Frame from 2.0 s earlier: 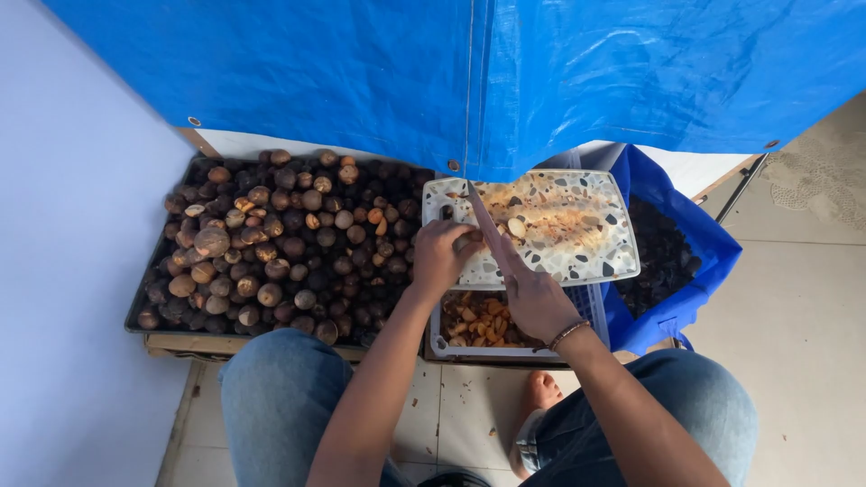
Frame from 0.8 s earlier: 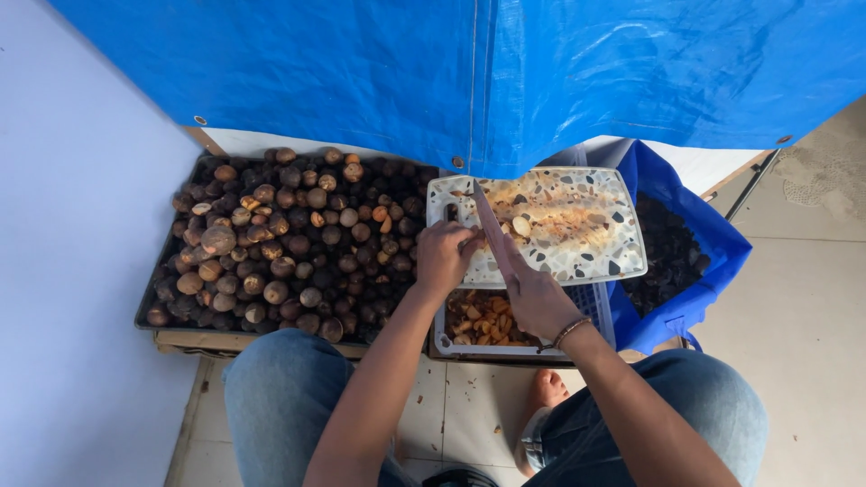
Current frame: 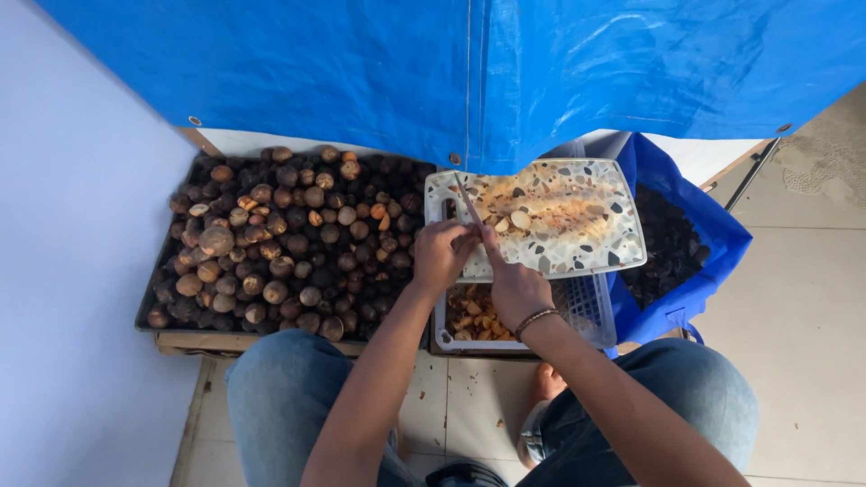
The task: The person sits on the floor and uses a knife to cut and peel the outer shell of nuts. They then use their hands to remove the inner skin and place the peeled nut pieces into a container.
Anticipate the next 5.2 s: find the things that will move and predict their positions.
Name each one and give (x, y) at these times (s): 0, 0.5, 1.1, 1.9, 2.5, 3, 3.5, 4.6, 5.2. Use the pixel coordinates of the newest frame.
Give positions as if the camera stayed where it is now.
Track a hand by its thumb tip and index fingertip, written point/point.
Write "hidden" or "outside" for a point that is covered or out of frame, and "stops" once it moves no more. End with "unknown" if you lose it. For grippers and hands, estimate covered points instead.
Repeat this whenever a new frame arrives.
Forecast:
pink kitchen knife: (492, 252) (502, 250) (509, 249) (511, 246) (504, 250) (509, 257) (516, 258) (546, 248) (565, 232)
left hand: (482, 233)/(476, 235) (484, 236)/(475, 230) (484, 238)/(480, 224) (489, 243)/(481, 230) (485, 244)/(479, 239) (489, 241)/(480, 242) (490, 237)/(483, 238) (452, 206)/(452, 203) (480, 211)/(478, 191)
right hand: (503, 276)/(489, 231) (504, 268)/(496, 221) (515, 266)/(506, 225) (515, 269)/(507, 225) (504, 269)/(503, 232) (511, 266)/(511, 231) (517, 266)/(515, 234) (566, 269)/(559, 254) (581, 253)/(577, 237)

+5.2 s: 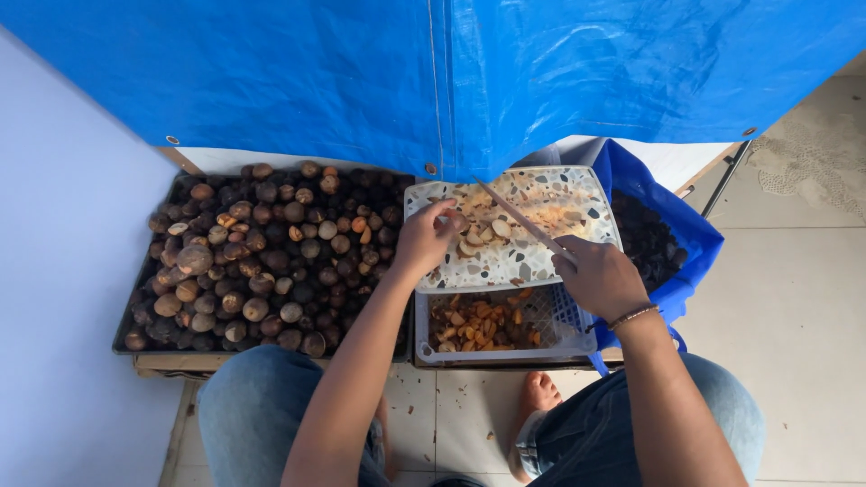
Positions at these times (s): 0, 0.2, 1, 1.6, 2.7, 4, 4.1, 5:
pink kitchen knife: (544, 239) (542, 241) (523, 250) (539, 238) (500, 273) (489, 268) (486, 267) (475, 264)
round brown nut: hidden hidden hidden hidden (388, 229) (451, 241) stops
left hand: (461, 222)/(459, 204) (466, 254)/(465, 237) (453, 246)/(448, 237) (470, 257)/(461, 225) (380, 226)/(389, 215) (457, 251)/(452, 226) (457, 252)/(453, 234) (452, 252)/(446, 236)
right hand: (560, 259)/(556, 244) (554, 260)/(552, 246) (539, 270)/(534, 257) (552, 259)/(553, 247) (515, 286)/(513, 283) (498, 286)/(499, 283) (496, 288)/(494, 275) (486, 286)/(472, 247)

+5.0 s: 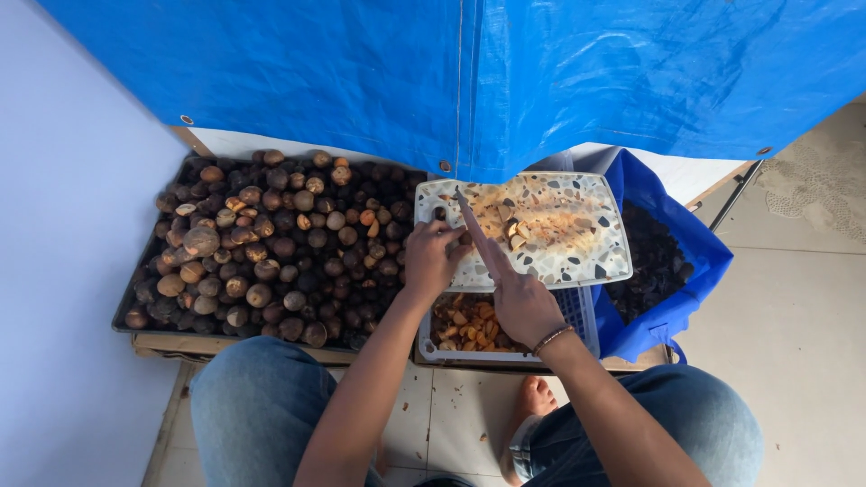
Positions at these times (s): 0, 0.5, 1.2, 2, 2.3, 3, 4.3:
pink kitchen knife: (495, 261) (494, 258) (497, 258) (497, 260) (494, 261) (500, 267) (516, 258)
left hand: (470, 248)/(465, 232) (476, 249)/(465, 238) (471, 245)/(464, 234) (476, 250)/(463, 243) (475, 251)/(465, 245) (472, 254)/(463, 249) (469, 253)/(463, 240)

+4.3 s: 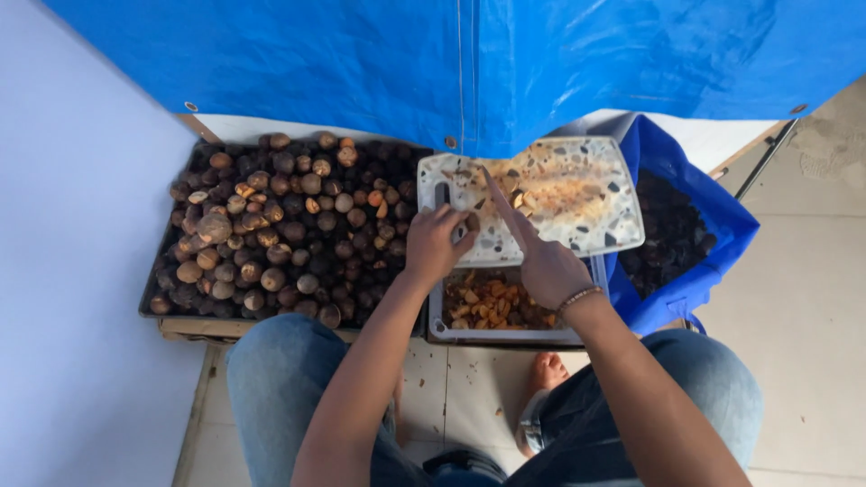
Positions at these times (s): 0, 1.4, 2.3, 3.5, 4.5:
pink kitchen knife: (522, 234) (502, 239) (505, 236) (502, 238) (493, 232)
right hand: (521, 256)/(506, 207) (506, 249)/(500, 210) (515, 255)/(509, 216) (502, 251)/(497, 217) (494, 254)/(489, 208)

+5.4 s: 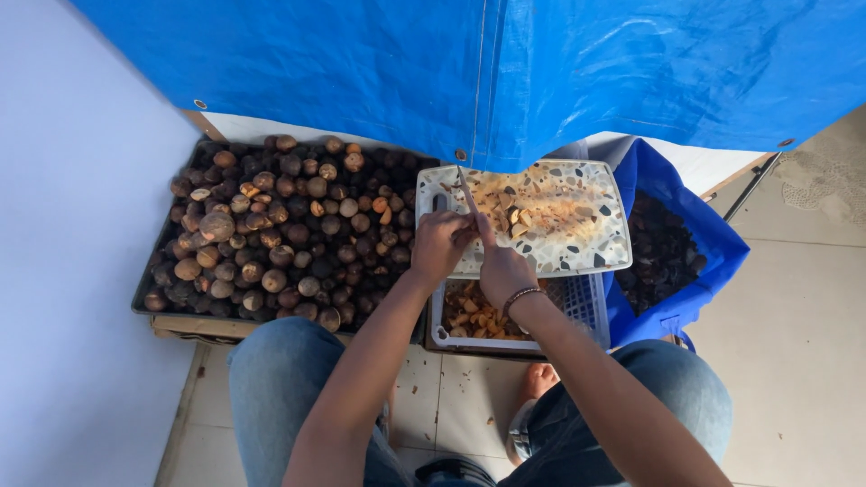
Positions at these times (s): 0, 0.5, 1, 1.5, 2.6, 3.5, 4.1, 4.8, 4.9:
pink kitchen knife: (489, 238) (494, 238) (541, 251) (588, 236) (573, 240) stops
pale nut slice: hidden hidden hidden hidden (469, 241) (460, 264) (446, 265) (466, 274) (470, 282)
left hand: (480, 231)/(478, 226) (484, 230)/(478, 222) (482, 230)/(475, 220) (482, 240)/(476, 235) (470, 240)/(467, 230) (465, 278)/(462, 246) (456, 270)/(454, 244) (470, 276)/(474, 269) (478, 289)/(481, 279)
right hand: (490, 261)/(484, 216) (491, 261)/(481, 212) (565, 272)/(553, 256) (596, 240)/(598, 232) (473, 248)/(465, 233) (469, 262)/(464, 253) (467, 260)/(467, 253) (531, 219)/(522, 217) (546, 211)/(540, 209)

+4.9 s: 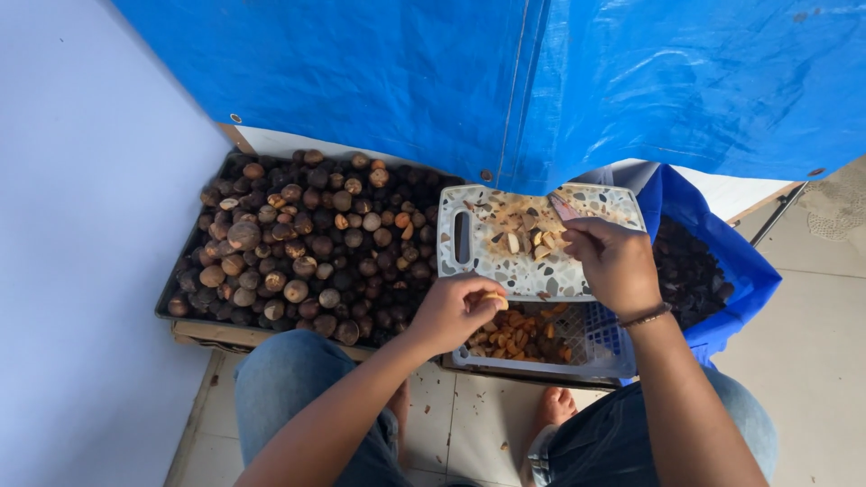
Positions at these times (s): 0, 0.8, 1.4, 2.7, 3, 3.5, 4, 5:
pale nut slice: (541, 252) (541, 252) (535, 254) (485, 267) (488, 267) (490, 276) (488, 272) (488, 269)
left hand: (503, 306)/(506, 296) (506, 340)/(514, 316) (494, 363)/(497, 324) (485, 265)/(488, 255) (485, 265)/(492, 256) (485, 269)/(496, 266) (482, 267)/(492, 252) (487, 265)/(496, 257)
right hand: (572, 232)/(566, 229) (590, 271)/(583, 272) (544, 270)/(538, 254) (496, 266)/(496, 263) (501, 259)/(497, 269) (516, 294)/(515, 278) (494, 279)/(490, 273) (508, 263)/(500, 273)

